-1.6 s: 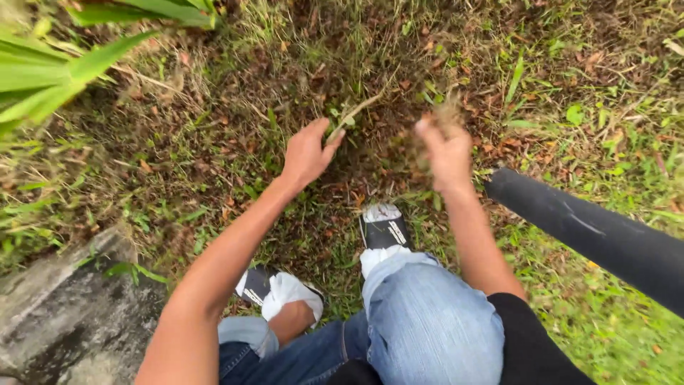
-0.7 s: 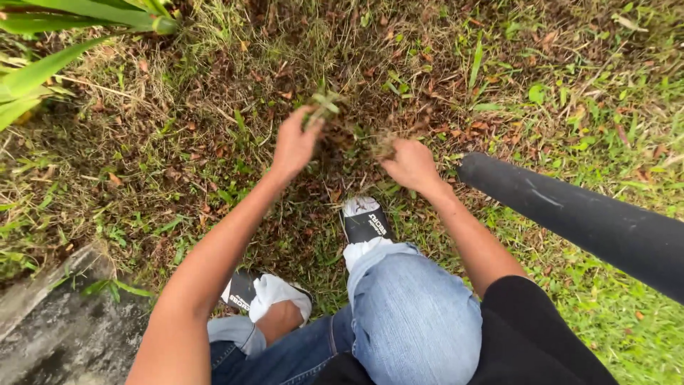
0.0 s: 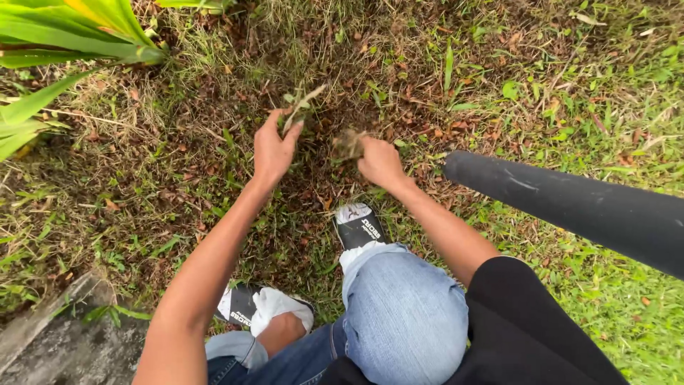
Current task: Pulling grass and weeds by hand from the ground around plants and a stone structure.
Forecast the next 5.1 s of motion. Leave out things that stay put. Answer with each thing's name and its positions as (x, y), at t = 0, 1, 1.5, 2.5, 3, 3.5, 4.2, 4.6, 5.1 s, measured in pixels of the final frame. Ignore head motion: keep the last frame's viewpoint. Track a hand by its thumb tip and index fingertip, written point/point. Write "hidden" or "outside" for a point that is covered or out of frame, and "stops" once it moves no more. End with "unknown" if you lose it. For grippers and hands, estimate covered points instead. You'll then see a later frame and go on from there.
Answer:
leafy weed sprig with dry stalk: (298, 106) (269, 95) (310, 76) (297, 75) (304, 78) (296, 85) (326, 76) (392, 55) (378, 116)
clump of dry grass: (348, 145) (365, 74) outside outside (414, 27) (480, 27) (459, 87) (421, 67) (410, 106)
left hand: (299, 127)/(294, 118) (272, 115)/(268, 107) (310, 94)/(308, 89) (298, 96)/(296, 90) (305, 99)/(302, 93) (298, 108)/(296, 102) (326, 99)/(320, 90) (378, 76)/(379, 46) (373, 128)/(369, 101)
right hand: (373, 161)/(366, 149) (344, 71)/(340, 70) outside outside (402, 29)/(405, 31) (464, 28)/(483, 22) (444, 83)/(441, 88) (389, 75)/(405, 63) (398, 106)/(392, 106)

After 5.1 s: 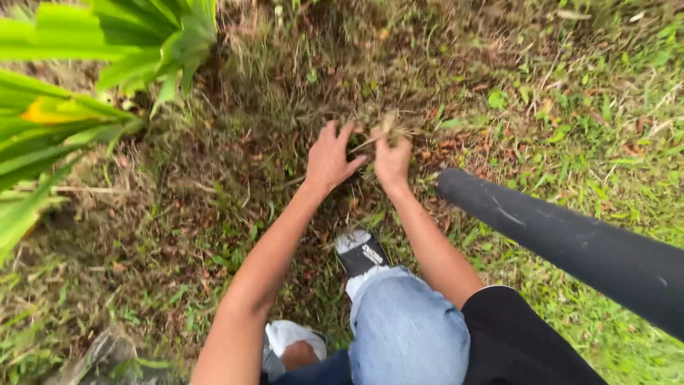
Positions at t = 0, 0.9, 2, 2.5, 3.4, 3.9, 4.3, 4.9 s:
leafy weed sprig with dry stalk: (361, 143) (340, 170) (312, 171) (277, 168) (202, 144) (217, 179) (297, 198) (236, 172)
clump of dry grass: (392, 128) (397, 132) (352, 182) (375, 174) (293, 217) (323, 202) (334, 134) (324, 193)
left hand: (358, 155)/(350, 129) (330, 188)/(328, 174) (308, 186)/(302, 186) (278, 179)/(280, 190) (213, 154)/(208, 163) (205, 200)/(197, 195) (302, 229)/(293, 209) (242, 190)/(231, 183)
right hand: (380, 130)/(374, 130) (370, 142)/(375, 145) (348, 220)/(349, 192) (354, 186)/(359, 185) (303, 227)/(282, 211) (309, 204)/(318, 214) (323, 134)/(319, 142) (320, 227)/(315, 201)

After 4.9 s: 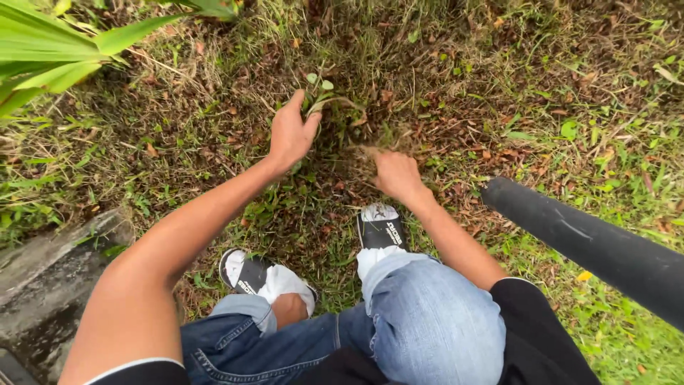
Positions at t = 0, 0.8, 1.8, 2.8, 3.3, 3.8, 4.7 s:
leafy weed sprig with dry stalk: (318, 93) (351, 127) (265, 92) (348, 118) (387, 129) (385, 140) (348, 61)
clump of dry grass: (383, 150) (376, 121) (351, 146) (464, 101) (449, 130) (420, 99) (421, 129)
left hand: (317, 112)/(308, 102) (348, 146)/(352, 147) (267, 103)/(268, 112) (352, 132)/(341, 116) (387, 144)/(379, 115) (375, 152)/(375, 142) (350, 78)/(351, 87)
right hand: (366, 181)/(370, 155) (354, 139)/(354, 130) (338, 159)/(340, 155) (444, 101)/(443, 100) (429, 129)/(426, 138) (420, 117)/(427, 88) (390, 152)/(402, 132)

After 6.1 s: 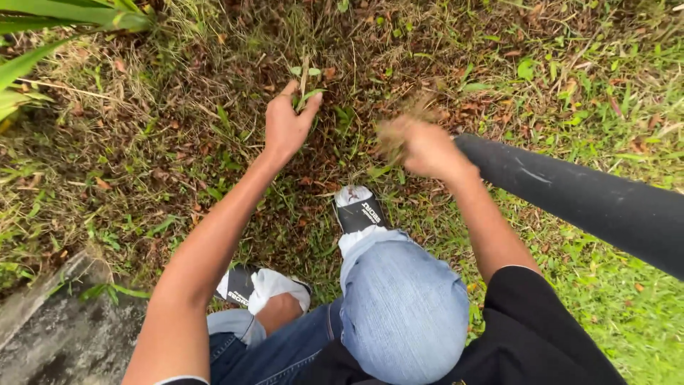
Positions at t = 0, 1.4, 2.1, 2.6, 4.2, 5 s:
leafy weed sprig with dry stalk: (303, 84) (375, 138) (298, 41) (335, 86) (470, 226) (467, 225)
clump of dry grass: (403, 128) (430, 99) (455, 79) (388, 131) hidden (527, 186)
left hand: (318, 96)/(304, 89) (363, 150)/(364, 138) (303, 54)/(305, 63) (342, 97)/(342, 88) (453, 230)/(468, 214) (459, 221)/(472, 212)
right hand: (414, 152)/(379, 131) (393, 132)/(427, 84) (401, 92)/(433, 75) (385, 150)/(393, 116) unknown

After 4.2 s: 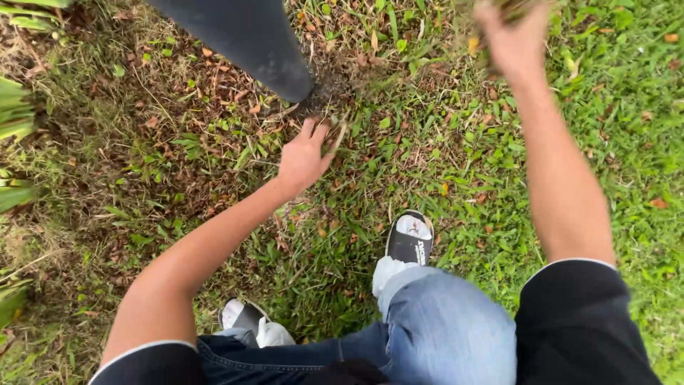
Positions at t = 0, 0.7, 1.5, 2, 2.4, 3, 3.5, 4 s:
leafy weed sprig with dry stalk: (338, 137) (340, 139) (343, 141) (374, 89) (419, 32) outside outside hidden
clump of dry grass: hidden (396, 55) (420, 66) (505, 68) (451, 37) outside outside hidden
left hand: (329, 153)/(322, 129) (345, 140)/(349, 122) (319, 156)/(325, 133) (373, 108)/(363, 92) (455, 24)/(437, 23) outside outside outside

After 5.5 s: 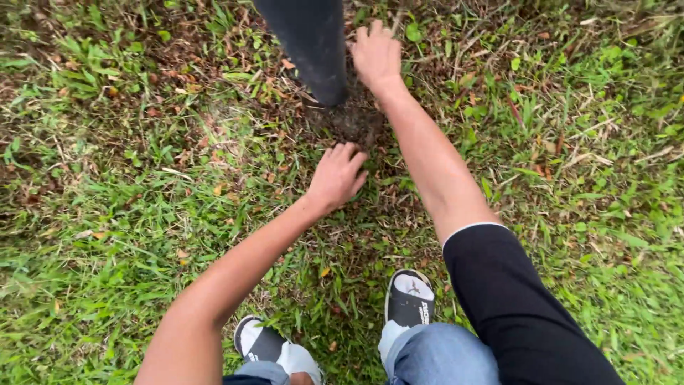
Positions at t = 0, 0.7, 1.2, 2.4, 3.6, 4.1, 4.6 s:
small tuft of dry grass and weeds: (383, 27) (406, 88) (396, 77) (360, 151) (355, 180) (348, 170) (310, 176)
left hand: (364, 173)/(362, 155) (350, 169)/(347, 138) (353, 170)/(350, 160) (337, 182)/(327, 165) (321, 197)/(315, 173) (334, 224)/(329, 222) (288, 201)/(291, 178)
right hand: (357, 48)/(363, 23) (422, 112)/(416, 122) (372, 93)/(388, 86) (365, 168)/(370, 160) (357, 194)/(357, 187) (345, 186)/(338, 165) (313, 195)/(322, 176)

